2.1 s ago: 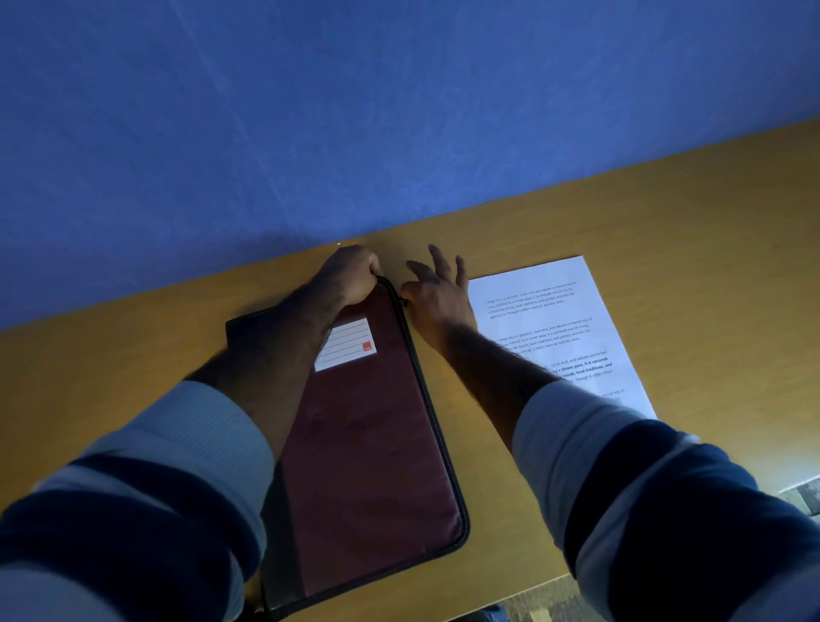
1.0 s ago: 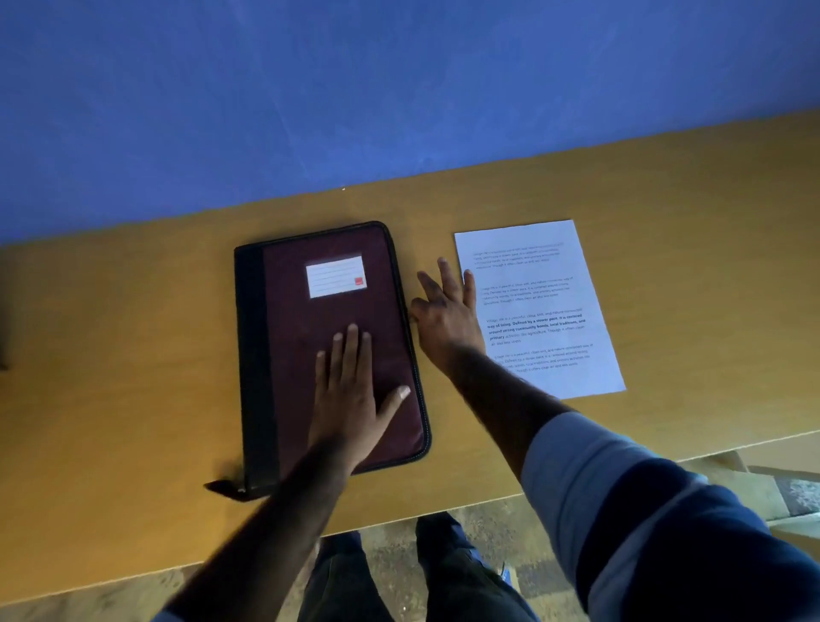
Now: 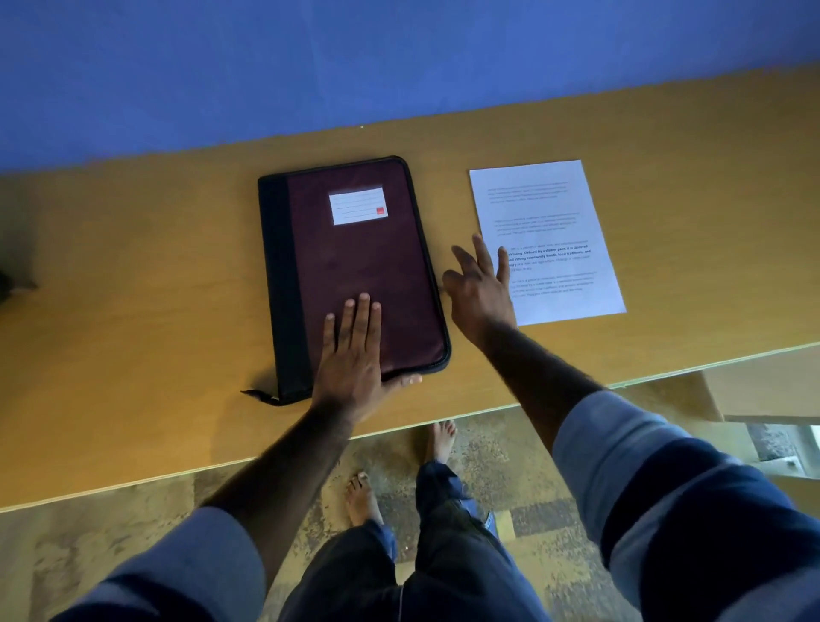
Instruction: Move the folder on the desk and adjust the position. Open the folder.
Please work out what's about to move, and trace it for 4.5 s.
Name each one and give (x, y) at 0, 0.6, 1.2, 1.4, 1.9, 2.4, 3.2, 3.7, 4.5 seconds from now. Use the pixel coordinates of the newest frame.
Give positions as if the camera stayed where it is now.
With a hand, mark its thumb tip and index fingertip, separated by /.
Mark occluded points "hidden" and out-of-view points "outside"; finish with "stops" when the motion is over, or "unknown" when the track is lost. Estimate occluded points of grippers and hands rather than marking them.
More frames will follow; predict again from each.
maroon zip folder: (350, 274) (351, 273) (352, 268) (355, 270) (354, 270) (352, 269) (351, 279) (368, 281) (345, 265)
left hand: (419, 377)/(370, 307) (397, 384)/(349, 314) (335, 391)/(287, 333) (275, 366)/(280, 337) (235, 405)/(259, 378) (239, 421)/(244, 411) (299, 345)/(269, 304) (335, 326)/(295, 287) (287, 201)/(301, 208)
right hand: (468, 292)/(451, 292) (476, 369)/(460, 369) (418, 402)/(407, 397) (401, 403)/(390, 398) (325, 413)/(321, 414) (282, 424)/(276, 424) (399, 323)/(410, 284) (435, 295)/(445, 287) (338, 230)/(328, 231)

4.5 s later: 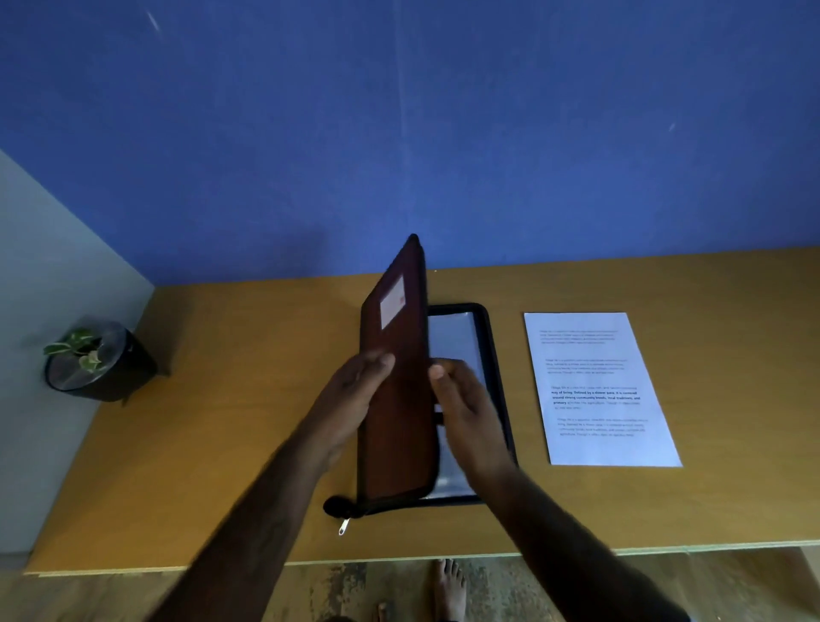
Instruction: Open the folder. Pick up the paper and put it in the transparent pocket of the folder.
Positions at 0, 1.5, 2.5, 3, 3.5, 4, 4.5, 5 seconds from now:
maroon zip folder: (416, 391) (361, 404) (349, 416) stops
printed white paper: (596, 385) (596, 385) (596, 385) (596, 385) (596, 385) (596, 381) (603, 377) (628, 328)
left hand: (392, 351)/(394, 349) (231, 409)/(206, 389) (272, 461)/(249, 430) (446, 416)/(423, 395) (569, 450)/(552, 376) (572, 449)/(554, 376) (580, 438)/(556, 372) (599, 304)/(596, 293)
right hand: (423, 373)/(413, 370) (465, 411)/(489, 400) (438, 463)/(480, 412) (538, 422)/(543, 401) (621, 348)/(629, 318) (612, 327)/(619, 309) (655, 378)/(639, 373) (683, 340)/(667, 322)

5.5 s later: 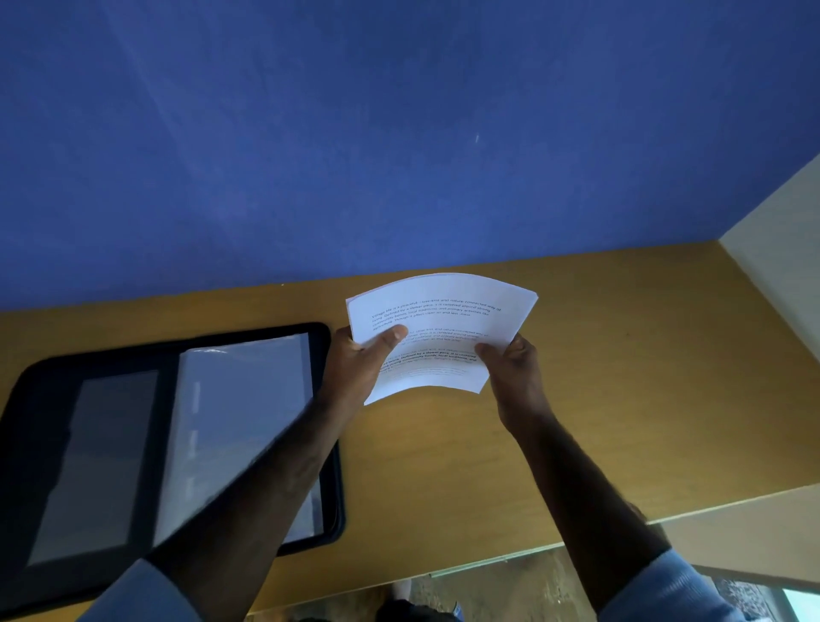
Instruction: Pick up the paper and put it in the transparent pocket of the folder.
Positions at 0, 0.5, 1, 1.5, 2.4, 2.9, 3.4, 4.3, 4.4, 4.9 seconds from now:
printed white paper: (436, 339) (435, 351) (436, 352) (438, 357) (329, 350) (321, 337) (307, 299) (275, 241) (271, 238) (225, 256)
left hand: (403, 328)/(402, 312) (402, 338)/(403, 322) (402, 337)/(404, 327) (407, 345)/(410, 331) (276, 322)/(282, 312) (218, 361)/(204, 332) (216, 378)/(208, 359) (207, 363)/(208, 358) (211, 362)/(216, 363) (225, 365)/(228, 372)
right hand: (480, 352)/(472, 332) (483, 369)/(466, 353) (486, 369)/(469, 352) (487, 371)/(469, 348) (397, 362)/(390, 365) (371, 344)/(361, 345) (354, 308)/(347, 307) (331, 245)/(330, 247) (328, 242)/(327, 245) (289, 250)/(293, 255)

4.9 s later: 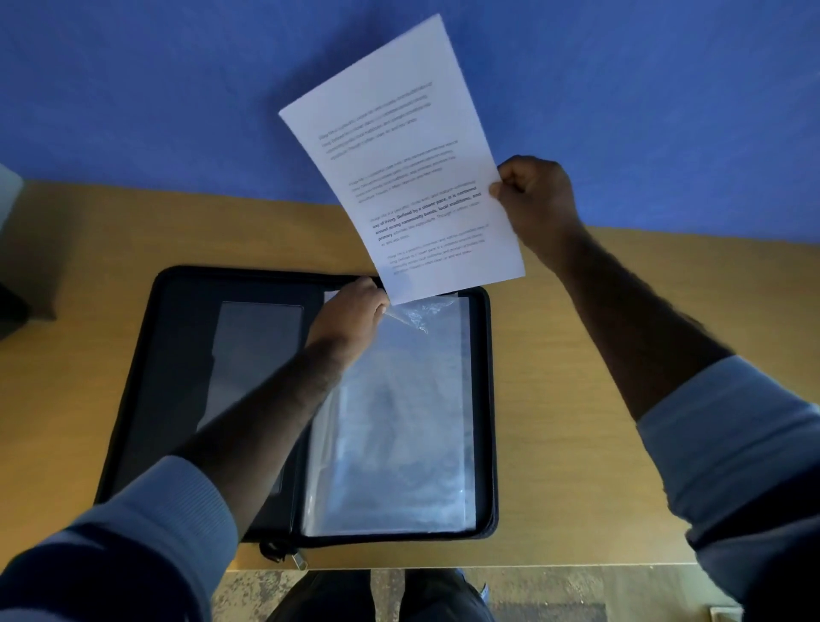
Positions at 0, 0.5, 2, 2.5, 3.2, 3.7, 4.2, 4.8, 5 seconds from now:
printed white paper: (410, 180) (365, 197) (379, 246) (389, 272) (393, 294) (390, 331) (386, 347) (385, 381) (384, 394)
left hand: (378, 308)/(379, 316) (407, 310)/(405, 313) (448, 276)/(445, 279) (402, 293)/(403, 295) (400, 290)/(401, 291) (402, 289)/(403, 289) (404, 291)/(402, 289) (412, 286)/(405, 274) (417, 281)/(409, 287)
right hand: (496, 188)/(496, 196) (437, 206)/(435, 213) (450, 266)/(449, 268) (448, 291)/(448, 290) (451, 251)/(453, 254) (451, 283)/(449, 283) (453, 318)/(450, 322) (455, 314)/(452, 313) (454, 312)/(451, 310)

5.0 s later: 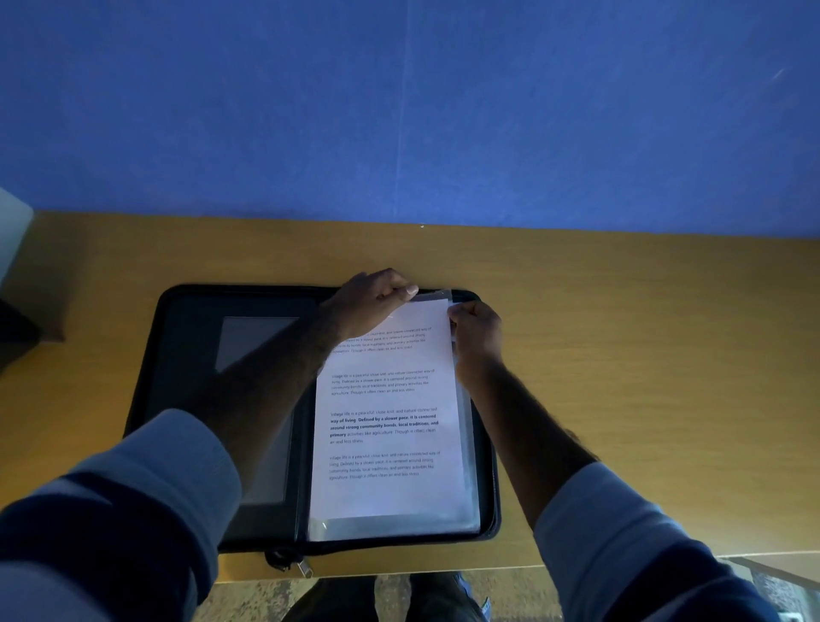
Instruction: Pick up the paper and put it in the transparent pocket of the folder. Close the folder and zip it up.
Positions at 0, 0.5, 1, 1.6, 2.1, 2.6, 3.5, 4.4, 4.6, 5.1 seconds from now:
maroon zip folder: (311, 412) (314, 415) (313, 416) (317, 414) (317, 414) (329, 407) (297, 432) (377, 425) (400, 413) (406, 401)
printed white paper: (387, 403) (391, 418) (395, 430) (395, 430) (395, 430) (395, 430) (395, 430) (395, 430) (395, 430) hidden
left hand: (414, 290)/(407, 296) (427, 304)/(415, 316) (370, 389)/(347, 348) (363, 435)/(341, 382) (267, 520)/(236, 465) (156, 484)/(119, 460) outside/(97, 401) (321, 484)/(330, 424) (358, 501)/(341, 433) (369, 509)/(346, 450)
right hand: (452, 319)/(449, 317) (455, 322)/(453, 319) (466, 337)/(461, 326) (403, 408)/(428, 364) (417, 417)/(439, 373) (360, 493)/(377, 431) (64, 447)/(143, 366) (349, 409)/(345, 347) (434, 410)/(424, 357) (488, 444)/(489, 422)

